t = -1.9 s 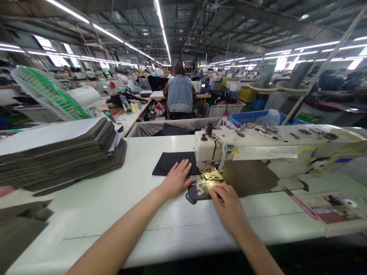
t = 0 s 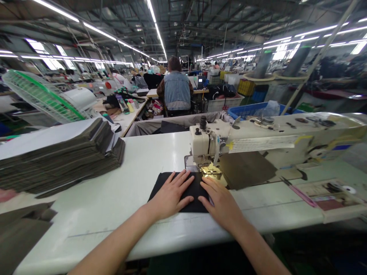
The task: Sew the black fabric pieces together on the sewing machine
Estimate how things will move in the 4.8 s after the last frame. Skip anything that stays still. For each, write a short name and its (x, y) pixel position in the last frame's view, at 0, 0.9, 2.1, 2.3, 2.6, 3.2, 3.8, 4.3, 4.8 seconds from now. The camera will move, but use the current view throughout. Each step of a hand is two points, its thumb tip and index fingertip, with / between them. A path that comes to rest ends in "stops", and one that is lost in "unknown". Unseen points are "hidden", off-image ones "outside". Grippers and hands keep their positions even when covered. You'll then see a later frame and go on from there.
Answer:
black fabric piece: (182, 192) (177, 188) (175, 161) (174, 161) (175, 159) (165, 150) stops
black fabric piece: (245, 170) (245, 170) (245, 168) (245, 168) (246, 170) (222, 222) (197, 201) (192, 197) (192, 198)
left hand: (193, 199)/(196, 178) (193, 210)/(207, 200) (195, 176)/(200, 170) (195, 177)/(200, 172) (195, 175)/(199, 168) (199, 232)/(212, 220) (174, 197)/(178, 203) (169, 193)/(166, 199) (169, 192)/(167, 197)
right hand: (203, 196)/(200, 184) (210, 207)/(205, 203) (234, 177)/(234, 180) (237, 171)/(239, 174) (244, 179)/(246, 183) (214, 264)/(208, 236) (216, 204)/(214, 193) (210, 194)/(206, 194) (209, 192)/(205, 191)

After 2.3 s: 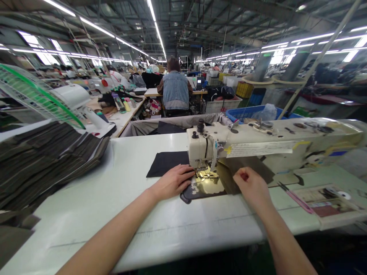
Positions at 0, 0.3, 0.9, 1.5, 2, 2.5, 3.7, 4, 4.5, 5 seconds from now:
black fabric piece: (170, 163) (170, 163) (161, 152) stops
black fabric piece: (243, 173) (244, 175) (217, 233) (193, 209) (187, 204) (187, 205) (182, 210) (181, 208) (174, 208) (174, 198)
left hand: (191, 182)/(196, 176) (191, 179)/(195, 172) (194, 242)/(207, 228) (169, 204)/(172, 209) (164, 199)/(160, 205) (164, 197)/(161, 203) (155, 199)/(158, 195) (174, 201)/(180, 193) (191, 204)/(193, 186) (192, 197)/(196, 180)
right hand: (235, 176)/(236, 179) (241, 185)/(244, 188) outside/(203, 247) (212, 211)/(210, 199) (206, 200)/(202, 200) (205, 197)/(202, 197) (207, 202)/(202, 197) (195, 200)/(186, 198) (203, 207)/(198, 195) (199, 197)/(194, 187)

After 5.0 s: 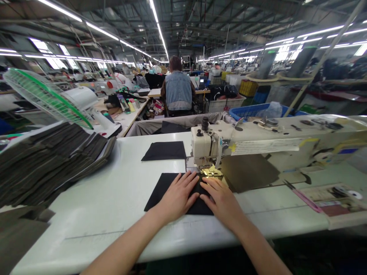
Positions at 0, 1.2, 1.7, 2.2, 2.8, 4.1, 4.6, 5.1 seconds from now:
black fabric piece: (179, 194) (177, 168) (174, 162) (165, 177) (179, 190) (183, 194) (180, 191) (177, 173)
left hand: (197, 194)/(200, 178) (196, 189)/(204, 184) (194, 179)/(201, 175) (181, 186)/(187, 173) (160, 178)/(168, 163) (197, 196)/(201, 179) (193, 203)/(205, 193) (191, 193)/(202, 188)
right hand: (203, 194)/(198, 185) (205, 184)/(203, 184) (208, 191)/(206, 189) (213, 193)/(212, 193) (216, 191)/(214, 192) (205, 199)/(201, 185) (209, 206)/(206, 195) (206, 192)/(205, 189)

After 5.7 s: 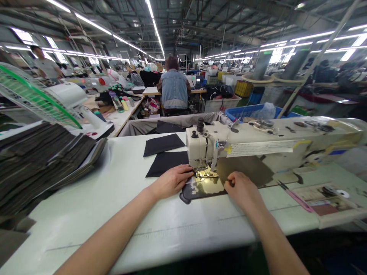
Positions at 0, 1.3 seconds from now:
black fabric piece: (243, 173) (223, 229)
left hand: (186, 179)/(195, 176) (199, 229)/(213, 222)
right hand: (230, 183)/(228, 183) outside/(216, 224)

